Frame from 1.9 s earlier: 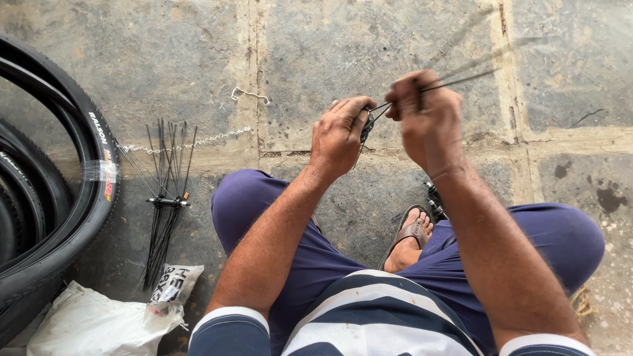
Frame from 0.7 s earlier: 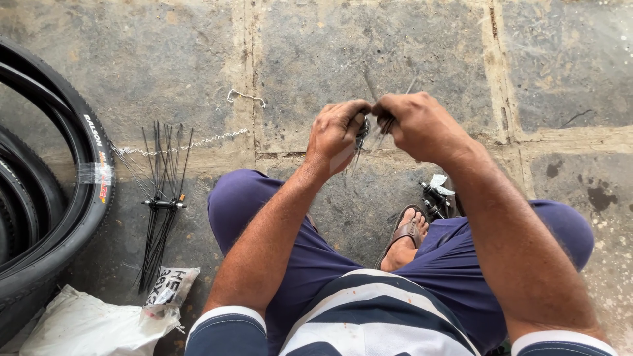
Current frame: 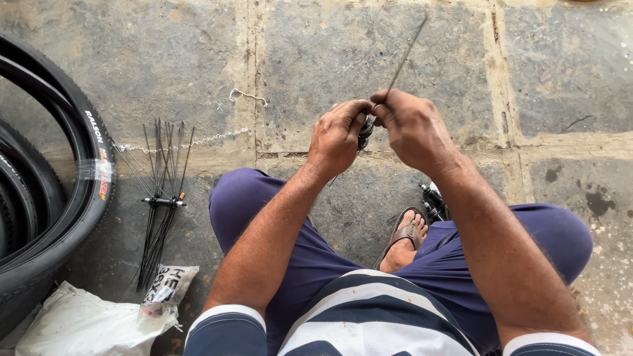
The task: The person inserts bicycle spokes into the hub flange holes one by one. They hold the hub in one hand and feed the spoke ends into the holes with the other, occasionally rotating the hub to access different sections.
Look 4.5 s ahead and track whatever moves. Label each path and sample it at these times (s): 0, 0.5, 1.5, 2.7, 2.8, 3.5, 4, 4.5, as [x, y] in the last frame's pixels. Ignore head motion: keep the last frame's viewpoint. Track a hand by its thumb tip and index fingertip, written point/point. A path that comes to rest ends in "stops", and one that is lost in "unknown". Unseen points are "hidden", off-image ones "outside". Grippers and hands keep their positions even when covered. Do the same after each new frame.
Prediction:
black bicycle hub with spokes: [364, 132] [361, 128] [388, 130] [437, 144] [436, 145] [426, 144] [443, 137] [460, 166]
small bunch of loose spokes: [389, 91] [442, 80] [405, 121] [458, 124] [455, 124] [447, 126] [469, 120] [501, 168]
left hand: [363, 113]/[369, 109] [359, 112]/[366, 108] [395, 114]/[399, 105] [465, 318]/[460, 305] [417, 306]/[408, 301] [335, 309]/[330, 304] [375, 355]/[395, 331] [445, 198]/[466, 134]
right hand: [379, 108]/[376, 106] [412, 81]/[400, 92] [380, 167]/[390, 134] [453, 122]/[456, 120] [457, 122]/[458, 117] [449, 124]/[449, 125] [470, 124]/[472, 127] [489, 124]/[498, 124]

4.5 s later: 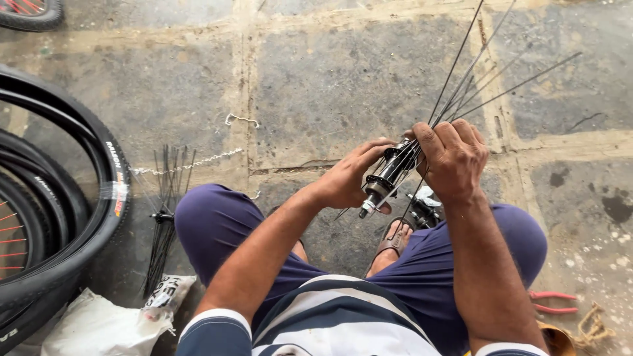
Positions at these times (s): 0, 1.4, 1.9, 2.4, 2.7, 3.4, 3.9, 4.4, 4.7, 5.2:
black bicycle hub with spokes: [391, 173] [409, 184] [401, 179] [409, 130] [385, 129] [336, 153] [317, 156] [316, 161] [315, 159] [318, 155]
small bunch of loose spokes: [425, 173] [438, 183] [431, 167] [438, 117] [443, 117] [451, 107] [418, 137] [380, 128] [358, 139] [389, 157]
left hand: [383, 206]/[397, 142] [360, 159]/[390, 140] [391, 129]/[415, 150] [396, 174]/[391, 176] [358, 155]/[337, 151] [317, 142]/[298, 152] [292, 140]/[267, 152] stops
right hand: [408, 131]/[418, 131] [412, 139]/[421, 134] [411, 135]/[420, 130] [443, 110]/[443, 116] [412, 147]/[426, 129] [436, 126]/[428, 123] [393, 141]/[388, 141] [353, 134]/[350, 137] [356, 139]/[348, 134] [353, 156]/[348, 152]

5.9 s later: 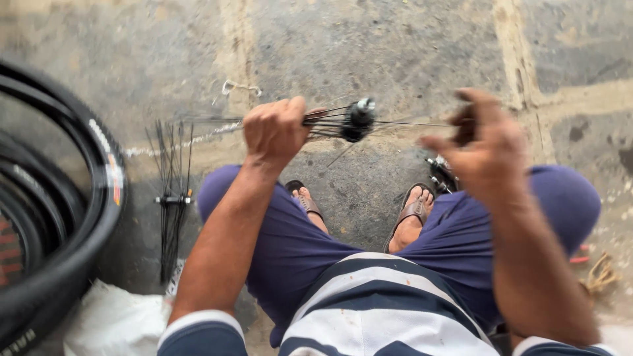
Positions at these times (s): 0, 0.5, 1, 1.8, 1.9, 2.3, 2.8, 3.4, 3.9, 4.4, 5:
black bicycle hub with spokes: [357, 120] [312, 110] [333, 110] [361, 99] [360, 99] [359, 100] [358, 105] [365, 148] [363, 159] [360, 163] [357, 169]
large bunch of loose spokes: hidden hidden hidden [544, 164] [573, 167] [577, 184] outside [578, 86] [502, 82] [487, 112] [430, 179]
left hand: [321, 104]/[293, 122] [271, 112]/[256, 128] [303, 101]/[280, 118] [330, 90]/[306, 100] [331, 90]/[306, 100] [329, 91]/[304, 101] [326, 91]/[301, 104] [323, 121]/[306, 120] [334, 127]/[307, 126] [333, 131]/[305, 131] [332, 137]/[303, 132]
right hand: [425, 141]/[458, 99] [543, 194]/[548, 193] [498, 184]/[502, 180] [542, 152]/[545, 149] [577, 151]/[582, 148] [587, 157]/[580, 163] outside [564, 87]/[564, 88] [463, 86]/[459, 86] [443, 117]/[430, 116] [385, 157]/[384, 148]

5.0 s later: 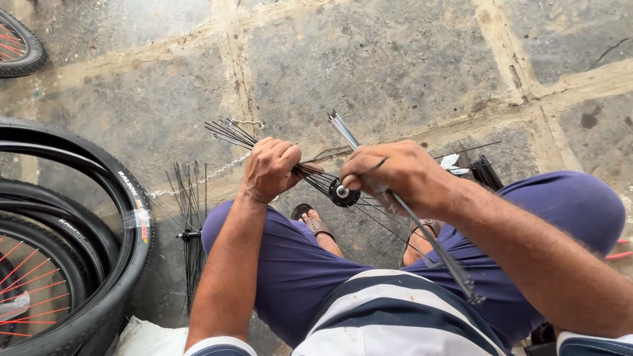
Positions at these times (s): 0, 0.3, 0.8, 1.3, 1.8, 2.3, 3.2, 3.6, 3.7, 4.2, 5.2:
black bicycle hub with spokes: [344, 192] [341, 193] [341, 190] [341, 189] [348, 181] [348, 178] [351, 172] [351, 165] stops
large bunch of loose spokes: [396, 198] [384, 201] [411, 180] [376, 181] [438, 137] [414, 173] [398, 169] [446, 141] [458, 112] [426, 130] [397, 155]
left hand: [317, 164]/[289, 164] [319, 165]/[290, 164] [318, 168]/[285, 166] [317, 164]/[286, 163] [318, 155]/[289, 161] [316, 154]/[288, 158] [313, 150]/[292, 154] [309, 144]/[292, 152] [307, 143]/[293, 151] [320, 146]/[292, 153] [303, 140]/[292, 151]
right hand: [351, 182]/[348, 174] [351, 193]/[342, 185] [354, 163]/[357, 162] [347, 170]/[354, 169] [402, 136]/[393, 143] [362, 150]/[362, 150] [355, 160]/[363, 158] [408, 136]/[403, 131] [424, 125]/[416, 128] [394, 129]/[388, 134] [369, 148]/[372, 153]

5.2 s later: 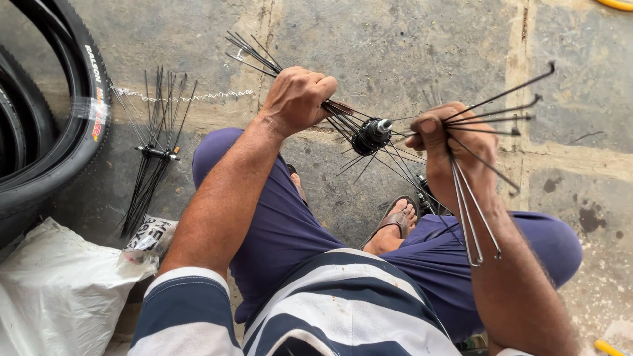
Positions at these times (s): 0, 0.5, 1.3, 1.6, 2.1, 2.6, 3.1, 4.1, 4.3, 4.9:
black bicycle hub with spokes: [371, 136] [373, 133] [374, 129] [374, 129] [376, 130] [373, 122] [378, 116] [500, 134] [486, 141] [409, 71]
large bunch of loose spokes: [453, 136] [439, 148] [439, 128] [522, 150] [444, 148] [517, 156] [619, 175] [546, 147] [534, 133] [480, 142]
left hand: [331, 92]/[318, 98] [345, 98]/[317, 98] [348, 99]/[316, 94] [351, 95]/[318, 94] [350, 98]/[320, 94] [347, 89]/[313, 92] [353, 84]/[318, 83] [575, 94]/[538, 63] [603, 85]/[554, 78] [390, 32]/outside
right hand: [432, 118]/[423, 126] [424, 111]/[420, 116] [426, 115]/[419, 118] [497, 123]/[471, 132] [420, 129]/[409, 138] [508, 131]/[475, 119] [630, 149]/[591, 126] [558, 111]/[511, 68] [546, 111]/[458, 85] [442, 143]/[439, 141]

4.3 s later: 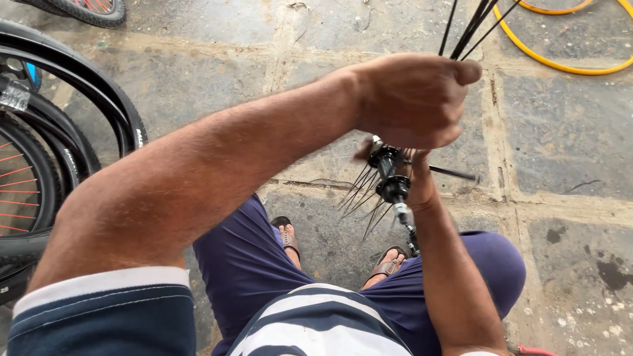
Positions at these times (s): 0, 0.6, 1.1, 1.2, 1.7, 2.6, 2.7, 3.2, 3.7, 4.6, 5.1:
black bicycle hub with spokes: [390, 176] [341, 130] [355, 181] [349, 185] [336, 181] [294, 161] [295, 161] [281, 138] [290, 150] stops
large bunch of loose spokes: [435, 169] [419, 184] [453, 165] [445, 165] [415, 152] [384, 177] [377, 138] [346, 117] [330, 119] [327, 120] [333, 117]
left hand: [452, 126]/[405, 123] [314, 104]/[285, 83] [341, 174]/[337, 154] [352, 191]/[353, 164] [371, 193]/[361, 183] [293, 125]/[298, 141] [292, 123]/[298, 139] [263, 105]/[273, 122] [281, 115]/[287, 130] stops
right hand: [432, 150]/[375, 137] [386, 187]/[387, 186] [454, 151]/[460, 167] [443, 154]/[449, 168] [411, 149]/[418, 150] [363, 159]/[358, 153] [354, 147]/[346, 145] [325, 111]/[323, 113] [306, 114]/[305, 120] [304, 113]/[304, 123] [310, 106]/[307, 120]

